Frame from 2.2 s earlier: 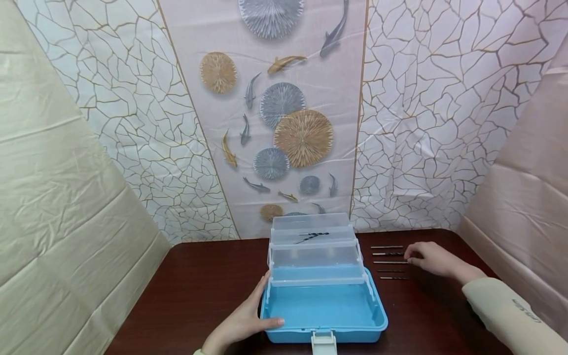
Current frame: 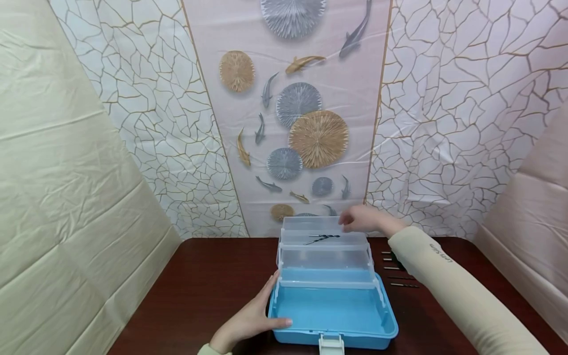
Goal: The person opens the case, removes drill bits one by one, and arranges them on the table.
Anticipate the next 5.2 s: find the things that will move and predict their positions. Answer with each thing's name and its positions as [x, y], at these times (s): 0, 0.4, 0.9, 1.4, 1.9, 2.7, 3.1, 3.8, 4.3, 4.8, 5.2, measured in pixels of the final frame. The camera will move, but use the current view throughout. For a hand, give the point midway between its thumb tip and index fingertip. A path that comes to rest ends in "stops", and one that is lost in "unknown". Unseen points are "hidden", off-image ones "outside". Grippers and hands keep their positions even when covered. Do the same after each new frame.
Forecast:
thick black drill bit with silver shank: [325, 236] [325, 236] [325, 236] [323, 237] [323, 237] [325, 227] [350, 215] [394, 208] [406, 215] [414, 226] [411, 255]
right hand: [345, 226] [338, 229] [336, 235] [334, 238] [332, 238] [335, 226] [363, 217] [406, 210] [416, 217] [426, 228] [424, 256]

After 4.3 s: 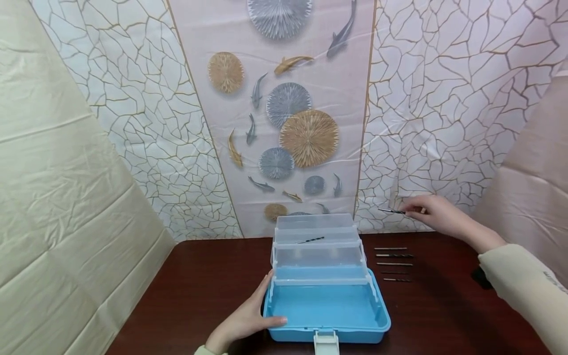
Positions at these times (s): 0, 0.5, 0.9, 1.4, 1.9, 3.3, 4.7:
thick black drill bit with silver shank: [396, 211] [404, 222] [402, 250] [401, 274] [404, 290] stops
right hand: [406, 212] [416, 223] [414, 250] [410, 273] [413, 288] [413, 274] [329, 212]

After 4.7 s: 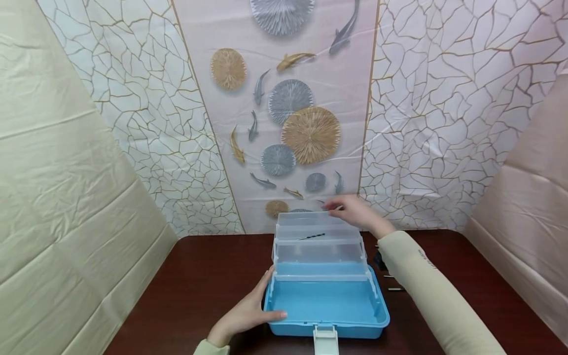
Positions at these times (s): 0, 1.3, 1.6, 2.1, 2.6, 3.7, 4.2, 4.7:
thin black drill bit with silver shank: [312, 237] [312, 237] [312, 237] [312, 238] [312, 238] [334, 211] [377, 206] [399, 245]
right hand: [330, 209] [317, 234] [319, 236] [319, 237] [319, 236] [343, 212] [386, 209] [409, 249]

